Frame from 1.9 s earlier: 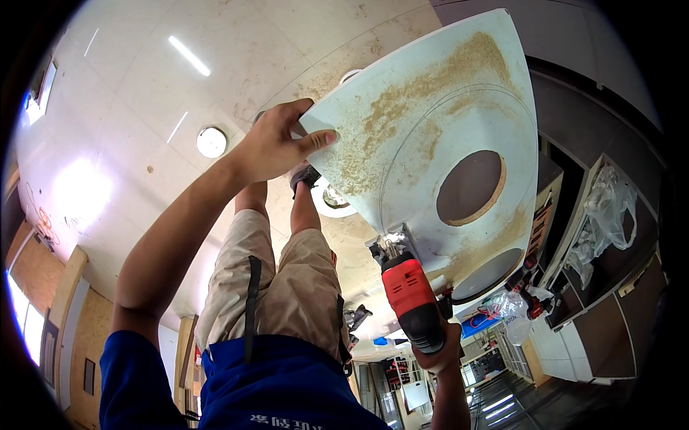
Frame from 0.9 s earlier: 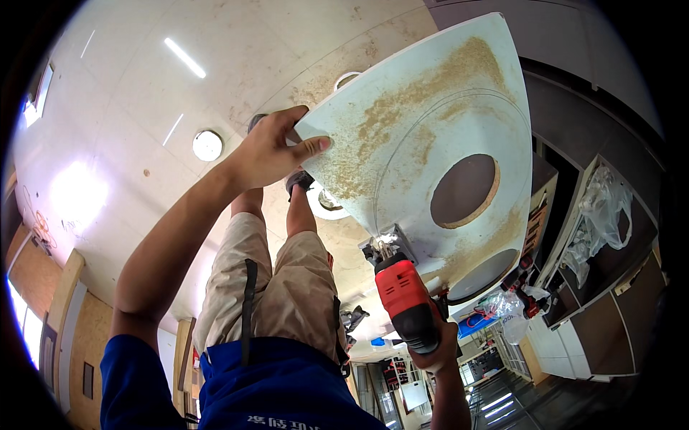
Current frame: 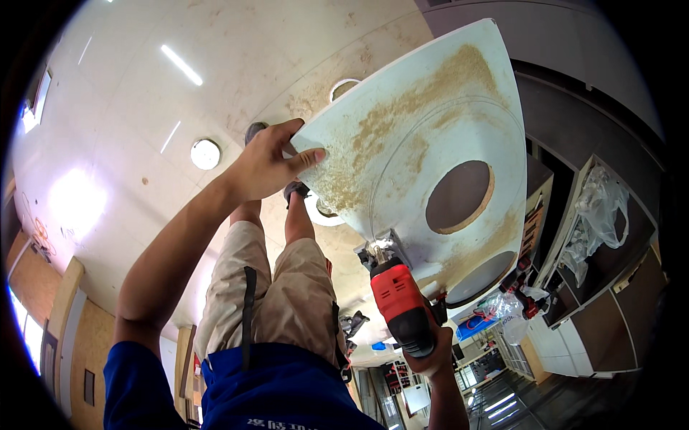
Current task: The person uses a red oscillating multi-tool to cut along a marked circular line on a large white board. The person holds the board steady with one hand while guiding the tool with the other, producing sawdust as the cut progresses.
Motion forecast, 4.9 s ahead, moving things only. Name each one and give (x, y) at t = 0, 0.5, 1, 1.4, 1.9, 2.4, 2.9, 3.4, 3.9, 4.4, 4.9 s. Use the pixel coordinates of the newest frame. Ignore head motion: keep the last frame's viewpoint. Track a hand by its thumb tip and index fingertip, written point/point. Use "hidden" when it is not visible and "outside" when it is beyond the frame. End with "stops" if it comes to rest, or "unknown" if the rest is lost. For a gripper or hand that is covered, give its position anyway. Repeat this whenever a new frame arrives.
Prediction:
red and black cordless jigsaw: (398, 297) (397, 296) (395, 295) (387, 296) (384, 293) (383, 293) (383, 293) (384, 291) stops
right hand: (403, 342)/(409, 326) (402, 341)/(408, 312) (398, 342)/(405, 322) (390, 342)/(402, 309) (385, 343)/(397, 333) (385, 344)/(397, 334) (384, 345)/(396, 332) (387, 344)/(397, 331) (388, 344)/(395, 323) (387, 343)/(394, 322) (386, 342)/(394, 315)

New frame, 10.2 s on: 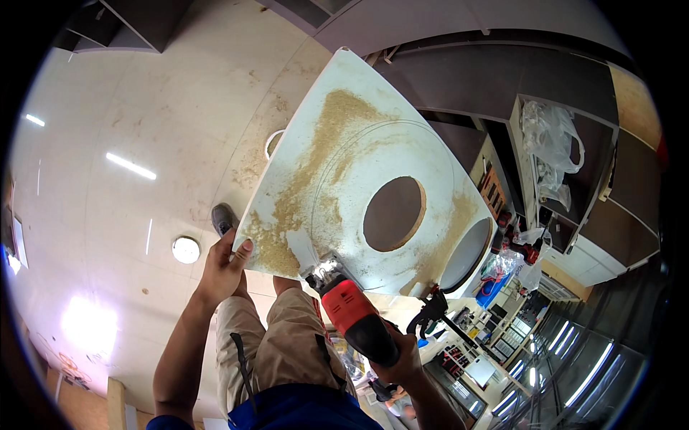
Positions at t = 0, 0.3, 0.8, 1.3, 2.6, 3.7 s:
right hand: (370, 355)/(371, 324) (368, 356)/(373, 341) (368, 356)/(372, 329) stops

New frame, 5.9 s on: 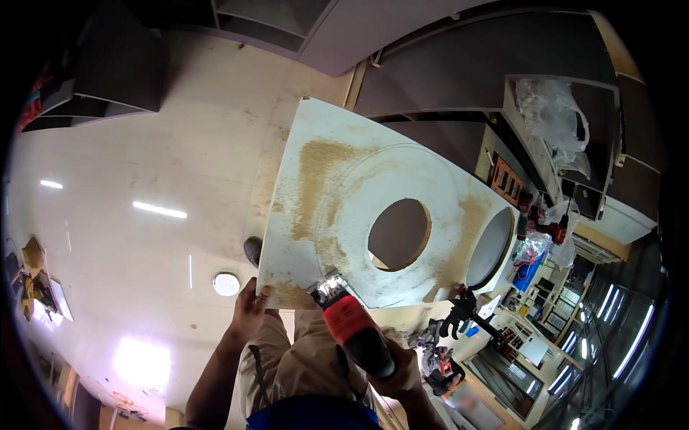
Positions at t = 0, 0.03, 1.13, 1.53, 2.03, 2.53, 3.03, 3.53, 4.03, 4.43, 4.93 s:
red and black cordless jigsaw: (350, 324) (349, 322) (382, 342) (315, 350) (364, 349) (384, 353) (389, 344) (392, 349) (391, 347) (391, 345) (392, 354)
left hand: (268, 286)/(269, 288) (268, 286)/(269, 287) (233, 275)/(238, 263) (197, 270)/(200, 257) (262, 330)/(233, 252) (367, 362)/(387, 347) (378, 350)/(405, 330) (374, 358)/(400, 331) (374, 356)/(405, 333) (372, 356)/(396, 336) (367, 359)/(388, 344)
right hand: (367, 367)/(374, 348) (367, 366)/(375, 347) (361, 378)/(388, 359) (379, 390)/(354, 371) (406, 388)/(372, 349) (397, 362)/(386, 339) (365, 354)/(386, 341) (368, 356)/(399, 360) (371, 353)/(400, 360) (365, 351)/(401, 355) (364, 368)/(400, 368)

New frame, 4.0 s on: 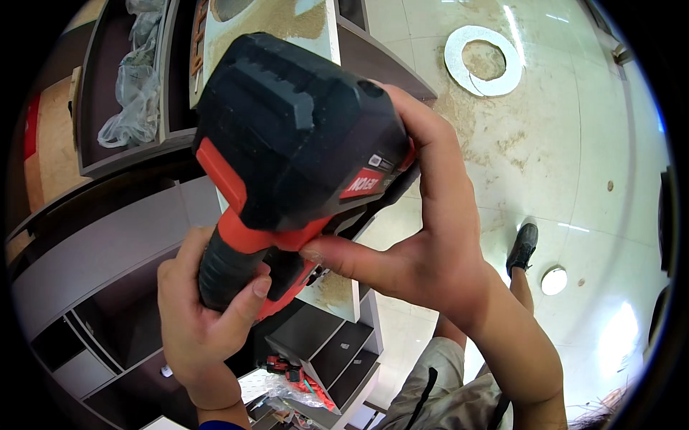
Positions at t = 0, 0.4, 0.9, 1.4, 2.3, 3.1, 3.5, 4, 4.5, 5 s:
red and black cordless jigsaw: (296, 183) (296, 181) (295, 187) (290, 250) (322, 236) (322, 241) (321, 243) (322, 248) stops
left hand: (266, 278)/(225, 213) (268, 282)/(238, 226) (282, 288)/(258, 235) (252, 312)/(218, 289) (350, 285)/(348, 275) (356, 276)/(354, 272) (372, 279)/(368, 274) (362, 283)/(364, 275) stops
right hand: (319, 242)/(366, 78) (332, 242)/(358, 76) (380, 256)/(406, 53) (311, 275)/(280, 228) (320, 294)/(264, 215) (308, 296)/(273, 220) (304, 296)/(274, 221) (305, 300)/(276, 226) (302, 307)/(275, 226) (306, 308)/(280, 228)

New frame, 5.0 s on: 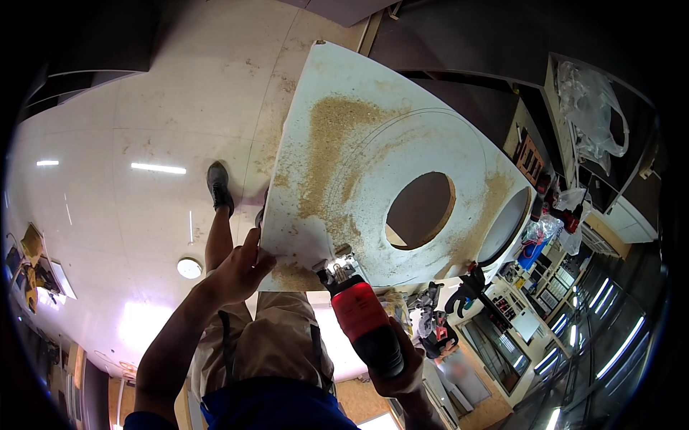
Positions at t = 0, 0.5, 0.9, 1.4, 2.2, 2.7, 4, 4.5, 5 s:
left hand: (270, 259)/(269, 238) (271, 260)/(268, 239) (270, 259)/(268, 239) (265, 258)/(262, 210) (268, 259)/(263, 213) (266, 260)/(262, 214) (267, 261)/(267, 223) (270, 260)/(269, 223) (268, 261)/(265, 219)

